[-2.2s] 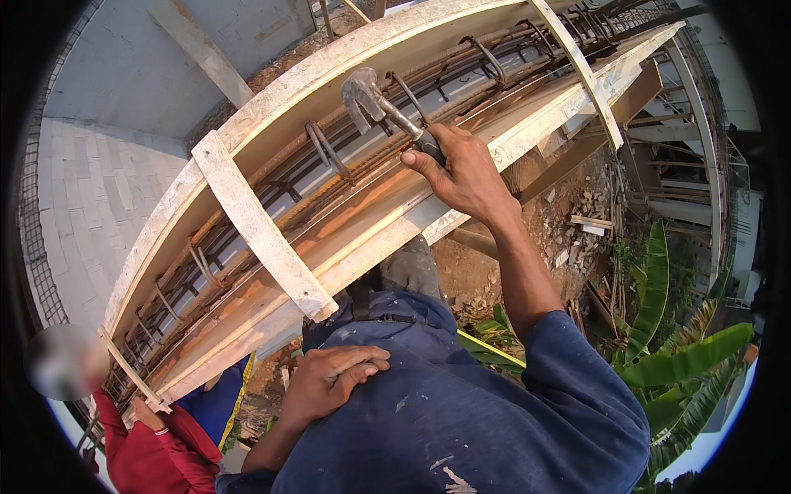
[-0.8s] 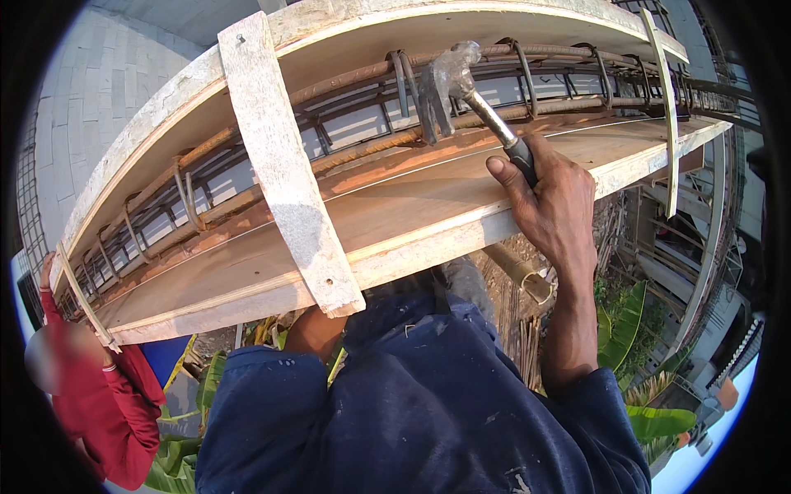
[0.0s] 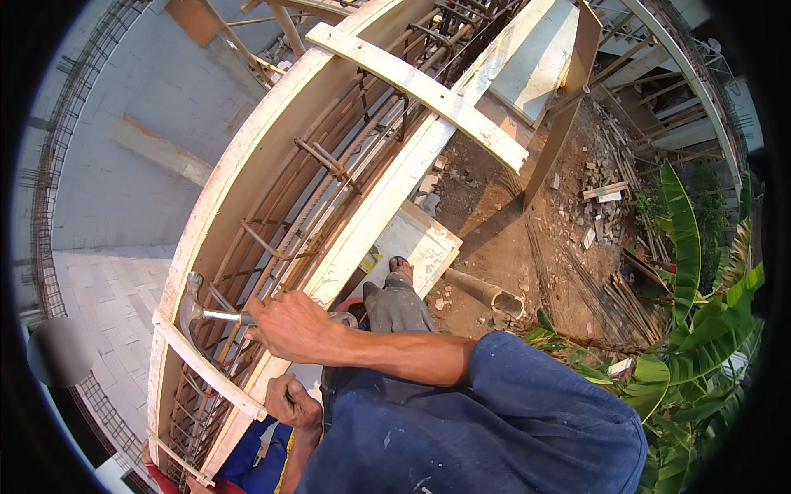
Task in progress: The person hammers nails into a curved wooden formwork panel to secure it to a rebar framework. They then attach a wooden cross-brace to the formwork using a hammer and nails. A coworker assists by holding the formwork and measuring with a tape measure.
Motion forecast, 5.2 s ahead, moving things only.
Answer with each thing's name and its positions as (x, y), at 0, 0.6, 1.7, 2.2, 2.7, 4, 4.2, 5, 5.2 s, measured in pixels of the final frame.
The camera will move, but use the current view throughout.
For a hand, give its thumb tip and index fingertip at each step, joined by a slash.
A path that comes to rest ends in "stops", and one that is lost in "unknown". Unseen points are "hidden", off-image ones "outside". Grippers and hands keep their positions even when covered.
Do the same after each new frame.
claw hammer with black grip: (229, 316) (224, 300) (457, 230) (472, 182) (328, 197) (329, 188) (330, 180) (339, 168) (352, 127)
left hand: (294, 375)/(292, 373) (243, 325)/(250, 329) (237, 306)/(243, 311) (279, 301)/(265, 288) (288, 298)/(272, 280) (379, 395)/(375, 392) (391, 398)/(389, 395) (385, 395)/(389, 393) (370, 367)/(373, 367)
right hand: (254, 335)/(271, 317) (248, 325)/(268, 309) (466, 242)/(473, 257) (463, 216)/(469, 202) (334, 220)/(354, 209) (338, 207)/(363, 188) (340, 202)/(364, 182) (341, 189)/(362, 165) (356, 149)/(373, 130)

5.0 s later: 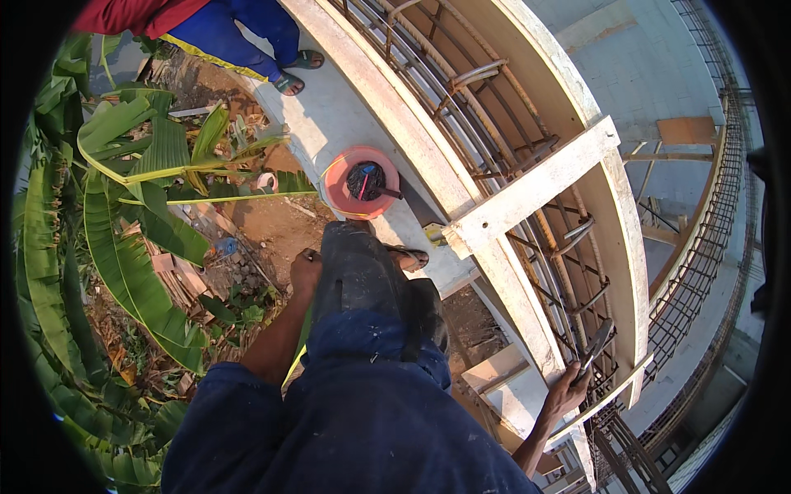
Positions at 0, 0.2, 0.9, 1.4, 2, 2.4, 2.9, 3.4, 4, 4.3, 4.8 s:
claw hammer with black grip: (588, 361) (599, 366) hidden hidden (622, 369) (608, 329) (368, 247) (366, 257) outside outside outside
blue tape measure with yellow blade: (376, 205) (376, 205) (376, 205) (367, 166) (315, 185) (300, 253) (341, 282) (375, 333) (216, 18) (143, 0) (165, 3)
left hand: (319, 254)/(317, 255) (349, 235)/(347, 236) (373, 174)/(362, 174) (379, 175)/(367, 165) (341, 185)/(335, 184) (344, 231)/(352, 229) (339, 228)/(352, 231) (330, 271)/(370, 261) (306, 95)/(299, 110) (220, 39)/(216, 58) (225, 7)/(216, 29)
right hand: (580, 363)/(579, 368) (588, 366)/(587, 370) (547, 261)/(552, 272) (543, 260)/(552, 270) (602, 340)/(606, 344) (606, 312)/(588, 328) (347, 266)/(364, 258) (366, 305)/(364, 291) outside outside outside

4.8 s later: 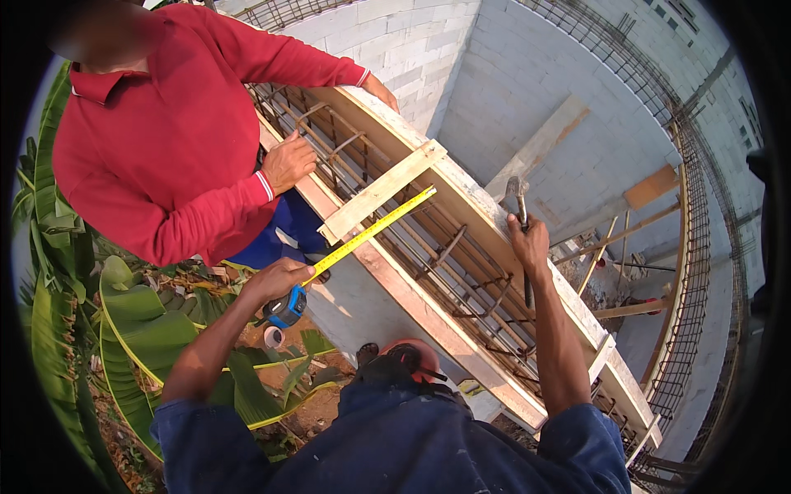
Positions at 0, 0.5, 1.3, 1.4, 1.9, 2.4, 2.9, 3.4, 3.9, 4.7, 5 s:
claw hammer with black grip: (524, 225) (516, 224) (519, 219) (516, 216) (512, 215) (521, 224) (503, 255) (441, 317) (520, 222) (449, 255) (494, 207)
blue tape measure with yellow blade: (288, 305) (299, 300) (298, 303) (297, 302) (294, 303) (290, 304) (291, 300) (282, 301) (268, 311) (284, 306) (289, 310)
left hand: (314, 270)/(305, 289) (329, 268)/(325, 290) (328, 270)/(321, 290) (326, 268)/(319, 289) (319, 269)/(313, 289) (315, 278)/(305, 295) (318, 273)/(308, 293) (300, 279)/(288, 293) (278, 309)/(278, 303) (287, 289)/(283, 297) (292, 298)/(291, 299)
right hand: (508, 214)/(517, 221) (505, 222)/(518, 223) (508, 219)/(516, 224) (507, 218)/(514, 221) (504, 218)/(509, 226) (512, 222)/(521, 229) (492, 263)/(503, 270) (433, 319)/(431, 317) (506, 203)/(507, 217) (447, 261)/(449, 251) (482, 212)/(488, 205)

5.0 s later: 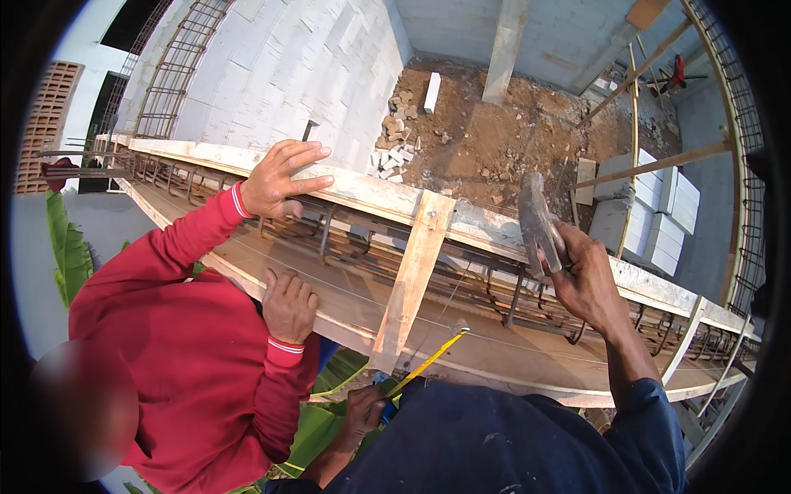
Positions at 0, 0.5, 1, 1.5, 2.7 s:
claw hammer with black grip: (551, 243) (538, 227) (534, 230) (544, 304) (535, 280)
blue tape measure with yellow blade: (387, 411) (386, 409) (387, 408) (380, 409) (372, 439)
left hand: (383, 401)/(383, 399) (381, 396)/(382, 397) (384, 397)/(385, 395) (377, 394)/(378, 394) (371, 427)/(368, 429)
right hand: (539, 265)/(542, 239) (531, 237)/(536, 218) (529, 244)/(535, 218) (539, 311)/(539, 293) (541, 286)/(539, 251)

